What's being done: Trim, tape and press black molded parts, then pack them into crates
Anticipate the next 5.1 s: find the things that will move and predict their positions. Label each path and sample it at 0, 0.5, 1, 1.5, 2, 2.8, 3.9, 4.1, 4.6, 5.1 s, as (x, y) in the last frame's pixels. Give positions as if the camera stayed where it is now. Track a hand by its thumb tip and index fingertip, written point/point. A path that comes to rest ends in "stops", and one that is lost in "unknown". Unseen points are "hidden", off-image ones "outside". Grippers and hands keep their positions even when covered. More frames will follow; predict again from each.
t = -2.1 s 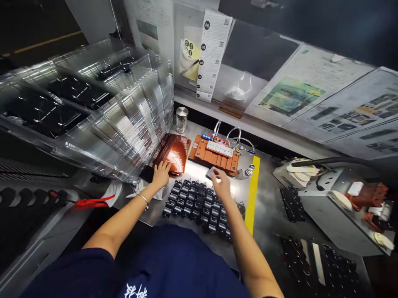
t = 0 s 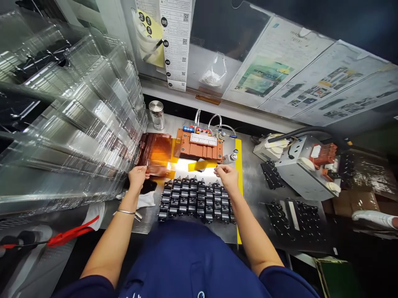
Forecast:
amber tape strip: (185, 167) (209, 160) (206, 144) (204, 141) (209, 147) (206, 146) (206, 141) stops
black molded part: (232, 205) (232, 205) (232, 205) (232, 205) (232, 205) (232, 205) hidden hidden (233, 202) (213, 160)
left hand: (145, 166)/(145, 168) (202, 147)/(202, 156) (196, 141)/(192, 143) (203, 141)/(198, 145) (204, 145)/(199, 150) (197, 143)/(191, 146) (194, 139)/(189, 139) (193, 141)/(190, 140) (185, 153)/(182, 154) (199, 157)/(198, 154)
right hand: (217, 167)/(216, 169) (220, 158)/(217, 160) (217, 148)/(217, 150) (230, 137)/(230, 136) (223, 139)/(222, 139) (217, 150)/(216, 152) (216, 147)/(217, 148) (215, 146)/(216, 148) (232, 203)/(234, 199) (219, 170)/(218, 162)

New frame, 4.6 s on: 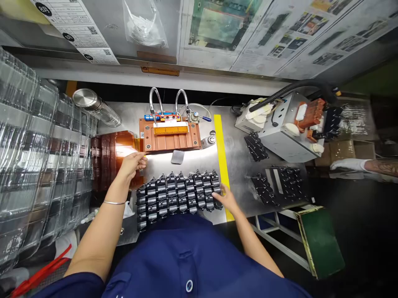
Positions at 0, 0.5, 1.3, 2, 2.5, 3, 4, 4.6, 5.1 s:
black molded part: (216, 189) (184, 152) (172, 130) (171, 131) (176, 166) (161, 194) outside stops
left hand: (147, 153)/(144, 154) (160, 157)/(160, 152) (168, 139)/(169, 135) (163, 134)/(155, 126) (158, 178)/(156, 168) (132, 224)/(138, 222) outside (100, 194)/(101, 190) (98, 200)/(102, 192)
right hand: (214, 191)/(217, 184) (194, 162)/(191, 153) (206, 119)/(204, 119) (196, 119)/(197, 120) (196, 164)/(189, 156) (156, 237)/(148, 221) (121, 192)/(116, 181) (106, 196)/(106, 191) (96, 197)/(98, 196)

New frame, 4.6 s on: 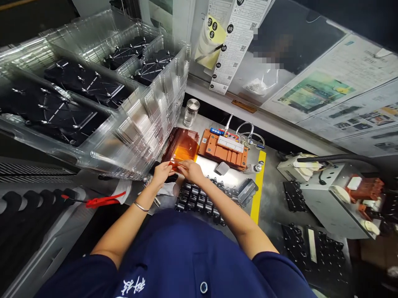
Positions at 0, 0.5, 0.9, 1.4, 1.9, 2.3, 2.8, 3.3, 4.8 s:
amber tape strip: (180, 157) (180, 156) (180, 158) (188, 159) (187, 164) (183, 163) (182, 162) (182, 164) (263, 182)
left hand: (175, 165)/(173, 163) (178, 167)/(177, 164) (179, 163)/(177, 167) (189, 168)/(184, 164) (187, 174)/(186, 169) (180, 173)/(183, 169) (179, 173)/(182, 169) (179, 172)/(180, 166) (165, 163)/(163, 160)
right hand: (178, 168)/(176, 165) (175, 165)/(173, 165) (176, 168)/(177, 170) (186, 169)/(187, 170) (187, 169)/(189, 172) (180, 168)/(182, 172) (180, 168)/(182, 172) (180, 166)/(182, 170) (269, 189)/(268, 188)

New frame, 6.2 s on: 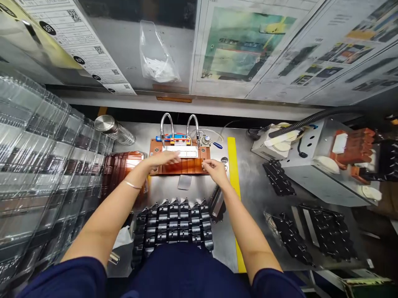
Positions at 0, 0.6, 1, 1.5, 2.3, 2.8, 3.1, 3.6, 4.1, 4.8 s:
amber tape strip: (185, 166) (180, 155) (181, 155) (180, 155) (180, 155) hidden hidden hidden hidden hidden
black molded part: (217, 203) (217, 203) (217, 203) (217, 201) (190, 179) (181, 160) (182, 155) (181, 157) (177, 199) hidden
left hand: (185, 155)/(182, 160) (165, 155)/(161, 157) (166, 155)/(161, 157) (158, 160)/(157, 162) (172, 185)/(173, 181) (168, 168)/(165, 158) (169, 162)/(172, 158) (170, 160)/(170, 154) (157, 208)/(156, 199) unknown
right hand: (201, 164)/(202, 165) (195, 156)/(199, 157) (197, 156)/(200, 157) (217, 182)/(224, 178) (203, 183)/(212, 178) (193, 168)/(197, 169) (213, 149)/(215, 144) (211, 146)/(211, 142) (197, 201)/(193, 189) (143, 270)/(152, 240)

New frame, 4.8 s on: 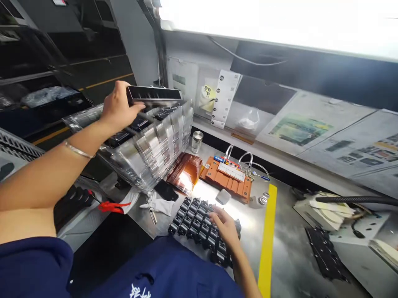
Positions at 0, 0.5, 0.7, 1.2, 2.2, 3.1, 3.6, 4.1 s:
black molded part: hidden (160, 108) (160, 108) (160, 108) hidden (144, 148) outside outside
black molded part: (154, 94) (135, 122) (123, 120) (123, 120) hidden (74, 171) outside hidden
clear plastic compartment tray: (127, 123) (127, 123) (127, 123) (127, 123) (96, 108) (95, 169) outside hidden
left hand: (144, 106)/(127, 88) (135, 121)/(132, 114) (134, 157)/(121, 137) (132, 160)/(104, 151) (132, 169)/(109, 156) outside/(13, 223) outside unknown
right hand: (211, 212)/(210, 206) (188, 206)/(188, 203) (176, 209)/(175, 205) (152, 219)/(155, 214) (83, 102)/(86, 107) (149, 119)/(157, 116) unknown

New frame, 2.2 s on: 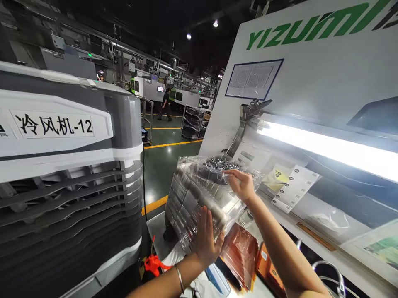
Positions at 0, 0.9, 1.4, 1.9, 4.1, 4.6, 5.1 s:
black molded part: hidden (251, 221) outside hidden hidden hidden hidden
black molded part: hidden (194, 219) outside hidden hidden hidden hidden
clear plastic compartment tray: (218, 172) (210, 226) outside hidden hidden hidden hidden
left hand: (220, 233)/(210, 213) (160, 296)/(161, 260) unknown
right hand: (232, 174)/(224, 174) (257, 195)/(258, 193) unknown

